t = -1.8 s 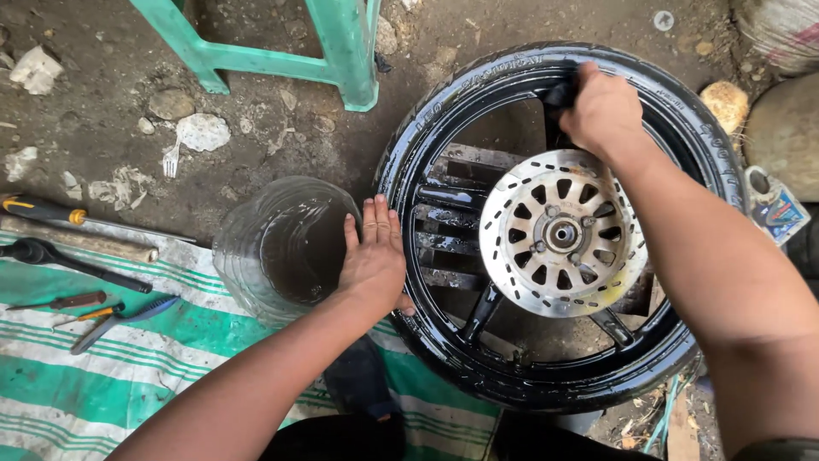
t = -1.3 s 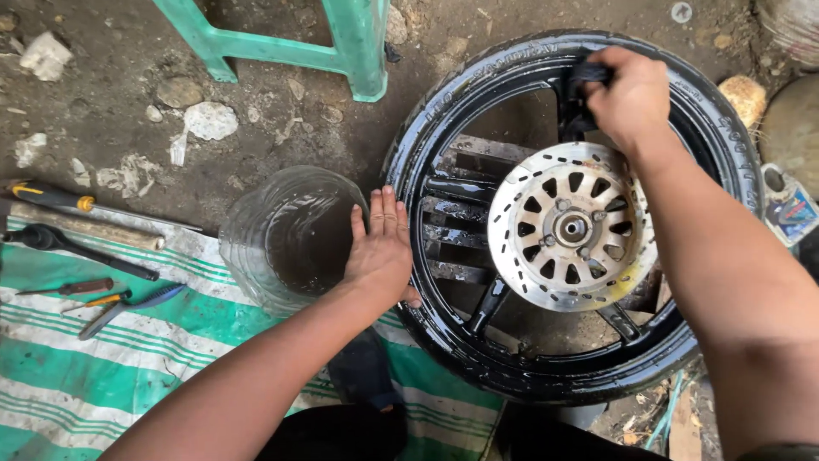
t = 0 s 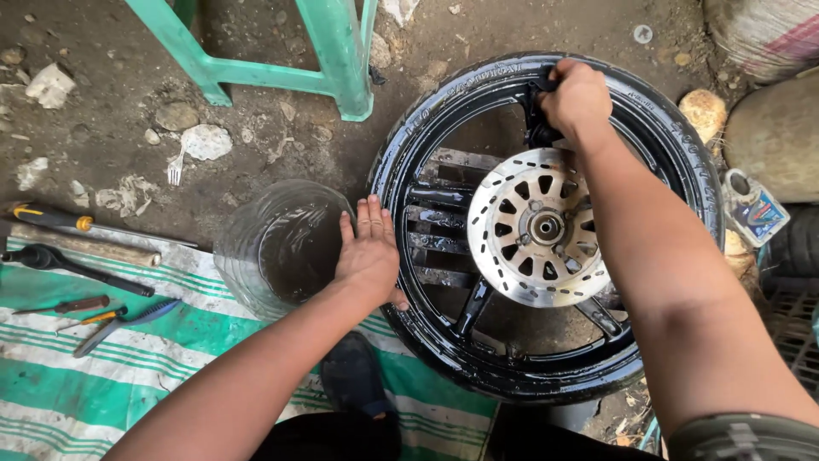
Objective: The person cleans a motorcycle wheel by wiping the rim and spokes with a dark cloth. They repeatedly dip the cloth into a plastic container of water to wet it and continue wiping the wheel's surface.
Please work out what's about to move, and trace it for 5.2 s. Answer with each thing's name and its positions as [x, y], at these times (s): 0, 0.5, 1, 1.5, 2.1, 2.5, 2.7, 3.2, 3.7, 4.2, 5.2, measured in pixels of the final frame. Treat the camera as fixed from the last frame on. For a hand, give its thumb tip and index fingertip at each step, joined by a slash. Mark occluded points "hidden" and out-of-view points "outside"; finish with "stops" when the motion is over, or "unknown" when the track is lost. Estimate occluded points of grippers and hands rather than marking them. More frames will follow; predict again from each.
dark cloth: [543, 113] [544, 112] [540, 108] [543, 113] [469, 84] [421, 199] [358, 224] [316, 279] [310, 286] [325, 242] [299, 263]
left hand: [406, 311]/[385, 210] [406, 308]/[387, 210] [407, 308]/[388, 208] [409, 308]/[390, 209] [417, 307]/[393, 210] [384, 249]/[381, 207] [291, 179]/[310, 157] [251, 181]/[263, 163] [243, 198]/[264, 178] [221, 177]/[252, 165] [294, 245]/[298, 237]
right hand: [543, 99]/[548, 85] [535, 111]/[559, 93] [539, 138]/[548, 102] [554, 105]/[563, 96] [468, 104]/[496, 84] [424, 166]/[438, 171] [351, 206]/[369, 207] [291, 274]/[292, 262] [281, 292]/[291, 275] [335, 239]/[333, 234] [294, 210]/[315, 224]

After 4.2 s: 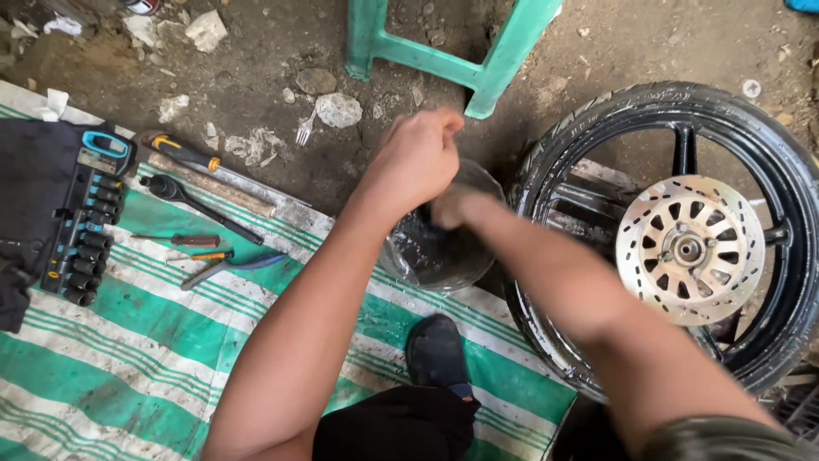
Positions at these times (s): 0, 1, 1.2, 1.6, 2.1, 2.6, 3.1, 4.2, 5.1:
dark cloth: [427, 223] [456, 231] [434, 226] [423, 216] [536, 247] outside [723, 342] [709, 341] [697, 341]
left hand: [445, 135]/[464, 130] [473, 212]/[456, 208] [446, 191]/[436, 204] [416, 187]/[423, 204] [524, 197]/[532, 211] [633, 314]/[625, 293] [511, 319]/[515, 246] [517, 324]/[525, 244] [505, 325]/[529, 241]
right hand: [440, 222]/[435, 217] [479, 180]/[463, 200] [442, 197]/[437, 207] [437, 212]/[428, 224] [589, 227]/[574, 235] outside [715, 350]/[711, 325] [698, 336]/[706, 321] [686, 354]/[707, 315]

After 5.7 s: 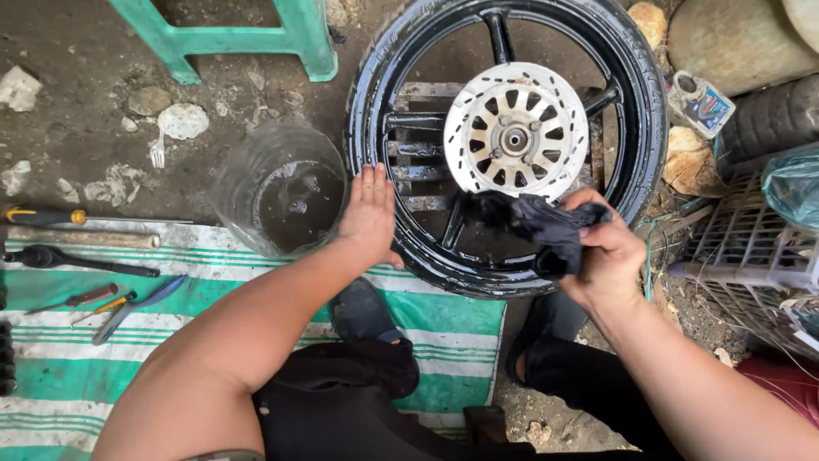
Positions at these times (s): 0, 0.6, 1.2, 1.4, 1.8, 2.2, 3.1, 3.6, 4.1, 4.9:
dark cloth: [540, 224] [446, 245] [439, 233] [442, 222] [440, 219] [441, 219] [443, 201] [435, 206] [437, 209] [433, 219]
left hand: [402, 268]/[389, 182] [406, 212]/[441, 197] [410, 248]/[428, 246] [415, 239]/[436, 230] [416, 226]/[435, 220] [404, 226]/[415, 227] [413, 225]/[427, 221] [412, 231]/[421, 225] [417, 240]/[426, 234] [398, 215]/[410, 208]
right hand: [585, 240]/[569, 207] [477, 268]/[483, 256] [459, 215]/[478, 218] [473, 180]/[482, 195] [462, 211]/[496, 212] [455, 258]/[460, 219] [446, 196]/[465, 186] [436, 198]/[461, 206] [442, 194]/[468, 172] [424, 262]/[438, 248]

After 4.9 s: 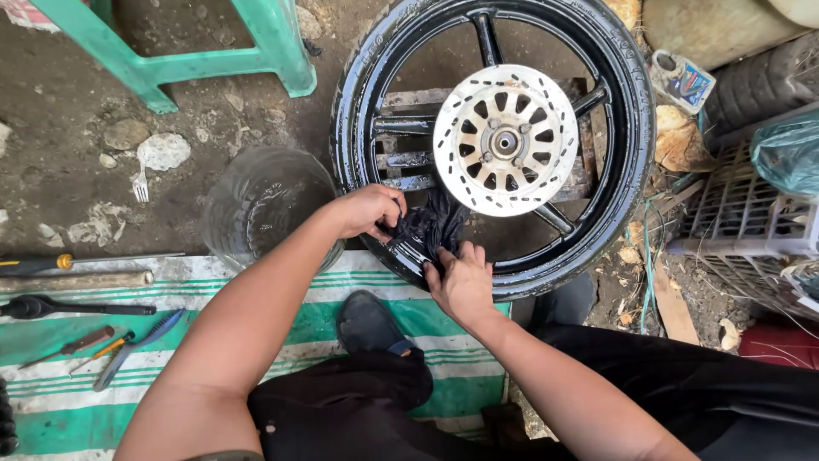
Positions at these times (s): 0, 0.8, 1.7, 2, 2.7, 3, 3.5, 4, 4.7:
dark cloth: [431, 224] [436, 224] [503, 168] [464, 187] [451, 169] [463, 162] [464, 175] [468, 186] [457, 155]
left hand: [396, 224]/[406, 216] [400, 214]/[414, 208] [455, 116]/[464, 99] [450, 147]/[452, 133] [444, 131]/[454, 117] [451, 135]/[456, 127] [456, 135]/[457, 128] [457, 143]/[461, 132] [445, 131]/[451, 117]
right hand: [427, 268]/[438, 252] [466, 250]/[470, 250] [537, 265]/[552, 267] [458, 282]/[465, 274] [417, 246]/[426, 229] [409, 219]/[407, 208] [431, 253]/[426, 244] [470, 283]/[467, 271] [409, 227]/[408, 223]

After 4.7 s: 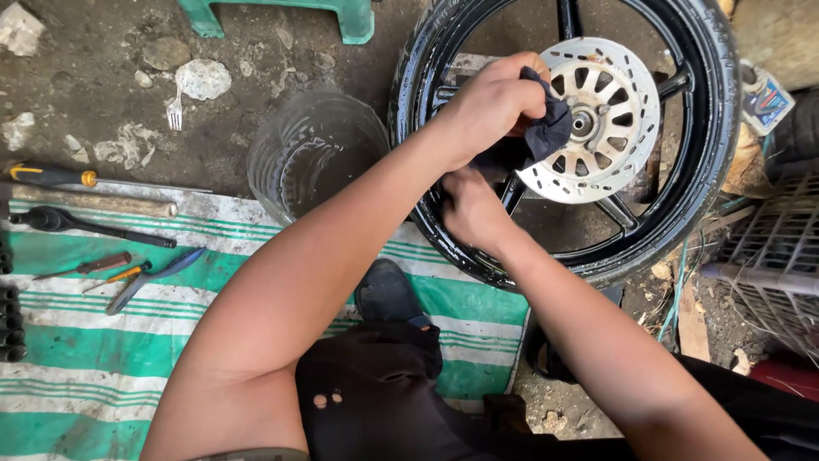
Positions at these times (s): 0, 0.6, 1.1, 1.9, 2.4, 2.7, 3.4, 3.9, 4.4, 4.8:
dark cloth: [530, 138] [524, 157] [524, 157] [536, 149] [557, 123] [567, 130] [548, 131] [527, 132] [536, 139] [533, 153]
left hand: [536, 109]/[545, 94] [542, 116]/[549, 105] [540, 116]/[548, 101] [542, 121]/[550, 107] [546, 12]/outside [563, 1]/outside [562, 56]/[549, 45] [533, 97]/[535, 87] [544, 106]/[548, 95] [540, 99]/[545, 83]
right hand: [452, 207]/[453, 202] [471, 226]/[461, 196] [483, 232]/[466, 210] [451, 193]/[444, 188] [526, 248]/[533, 236] [533, 251]/[549, 251] [540, 247]/[541, 243] [458, 213]/[440, 185] [462, 213]/[446, 196] [504, 256]/[496, 249]

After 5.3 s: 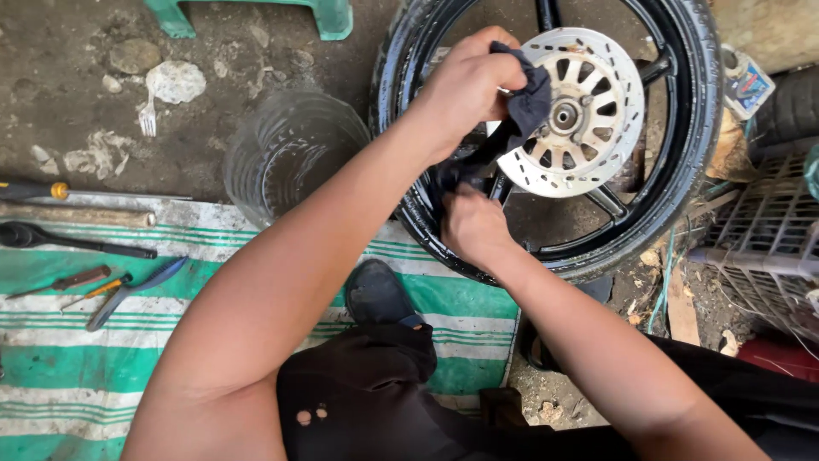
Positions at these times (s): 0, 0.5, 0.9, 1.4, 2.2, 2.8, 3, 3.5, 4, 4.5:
dark cloth: [509, 128] [525, 149] [502, 130] [509, 144] [589, 191] [581, 200] [579, 200] [753, 109] [648, 130] [606, 200]
left hand: [519, 78]/[522, 64] [528, 101]/[530, 84] [507, 85]/[511, 73] [512, 96]/[514, 79] [578, 185]/[582, 173] [558, 186]/[560, 174] [554, 203]/[552, 189] [723, 224]/[707, 212] [609, 296]/[610, 294] [610, 281]/[611, 277]
right hand: [450, 220]/[449, 217] [502, 254]/[488, 236] [448, 222]/[446, 218] [467, 250]/[471, 242] [584, 237]/[597, 201] [619, 254]/[615, 218] [629, 225]/[635, 219] [790, 29]/[778, 41] [645, 125]/[664, 78] [640, 123]/[630, 92]

